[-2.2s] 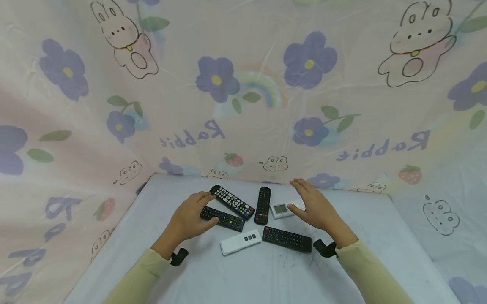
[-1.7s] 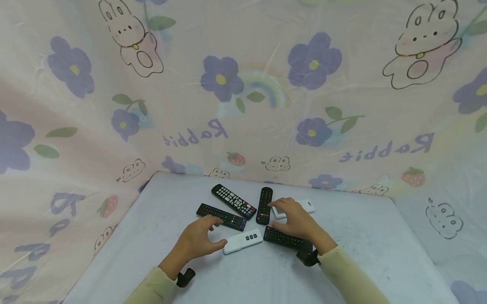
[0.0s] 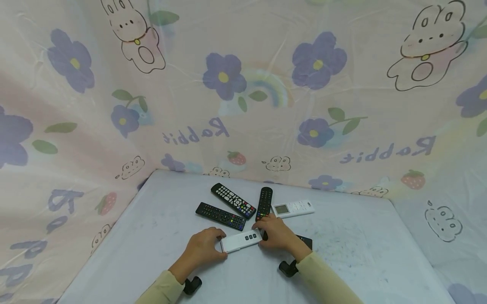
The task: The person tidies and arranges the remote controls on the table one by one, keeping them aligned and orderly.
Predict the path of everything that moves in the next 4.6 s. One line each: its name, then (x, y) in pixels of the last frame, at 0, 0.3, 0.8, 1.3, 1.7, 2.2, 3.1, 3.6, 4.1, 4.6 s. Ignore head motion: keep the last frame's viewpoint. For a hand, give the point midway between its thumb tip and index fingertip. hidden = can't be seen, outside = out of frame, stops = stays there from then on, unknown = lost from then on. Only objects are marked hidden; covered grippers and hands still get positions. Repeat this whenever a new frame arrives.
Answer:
slim white remote with three dark buttons: (241, 241) (241, 241) (237, 240) (235, 238) (231, 238) (224, 240) (204, 244) stops
left hand: (227, 250) (227, 250) (225, 252) (224, 250) (223, 250) (215, 251) (198, 258) (197, 259) (197, 259) (191, 248)
right hand: (258, 238) (257, 239) (254, 234) (253, 229) (250, 228) (241, 227) (216, 230) (212, 231) (212, 229) (235, 217)

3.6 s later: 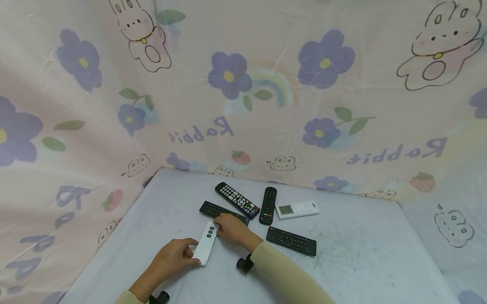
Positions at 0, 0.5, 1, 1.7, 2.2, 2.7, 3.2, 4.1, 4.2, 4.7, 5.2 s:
left hand: (200, 258) (200, 258) (195, 246) (198, 215) (204, 211) (207, 208) (208, 208) (206, 208) (206, 208) stops
right hand: (216, 230) (216, 228) (239, 216) (247, 223) (245, 224) (244, 228) (244, 230) (245, 225) (246, 224) (249, 219) (254, 216)

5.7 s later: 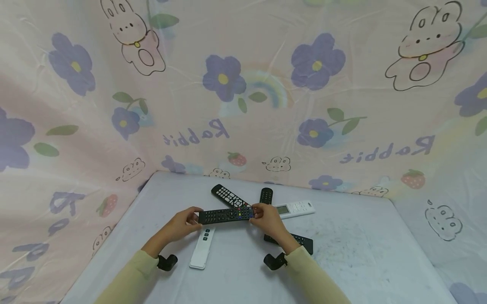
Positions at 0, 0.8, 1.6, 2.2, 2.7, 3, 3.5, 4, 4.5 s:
long black remote with dark buttons: (226, 215) (226, 218) (227, 220) (228, 223) (227, 228) (227, 231) (225, 237) (221, 243) (219, 245)
left hand: (204, 220) (203, 225) (208, 230) (212, 238) (215, 244) (215, 247) (216, 254) (214, 261) (211, 263)
right hand: (253, 216) (254, 215) (254, 212) (251, 210) (247, 211) (246, 213) (242, 217) (236, 223) (232, 226)

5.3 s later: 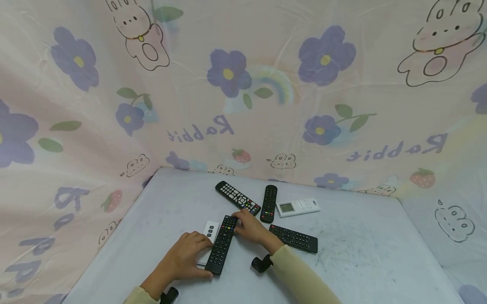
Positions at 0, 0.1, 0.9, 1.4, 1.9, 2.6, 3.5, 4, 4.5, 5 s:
left hand: (216, 264) (216, 264) (216, 262) (216, 261) (214, 246) (218, 215) (221, 191) (223, 188) stops
right hand: (234, 225) (235, 224) (233, 223) (232, 225) (237, 224) (253, 213) stops

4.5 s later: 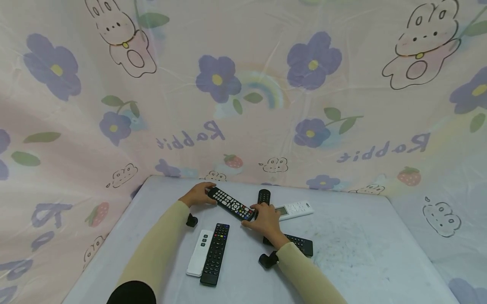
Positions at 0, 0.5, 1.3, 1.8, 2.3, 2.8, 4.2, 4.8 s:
black remote with white buttons: (231, 204) (231, 204) (231, 204) (229, 204) (227, 204) (228, 206) (239, 211) (237, 218)
left hand: (218, 195) (219, 195) (216, 195) (214, 198) (211, 200) (208, 207) (221, 226) (223, 237)
right hand: (248, 216) (247, 217) (249, 216) (249, 214) (250, 210) (255, 208) (265, 195) (258, 201)

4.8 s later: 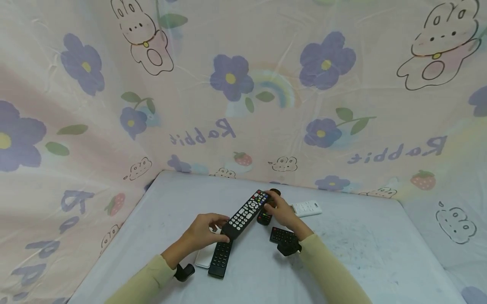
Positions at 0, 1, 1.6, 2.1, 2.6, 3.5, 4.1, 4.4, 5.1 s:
black remote with white buttons: (246, 215) (244, 233) (245, 241) (242, 244) (241, 245) (240, 245) stops
left hand: (232, 231) (238, 250) (242, 258) (240, 262) (240, 263) (243, 256) (266, 222) (268, 217) (264, 216)
right hand: (266, 199) (259, 211) (256, 219) (253, 223) (252, 223) (262, 210) (278, 194) stops

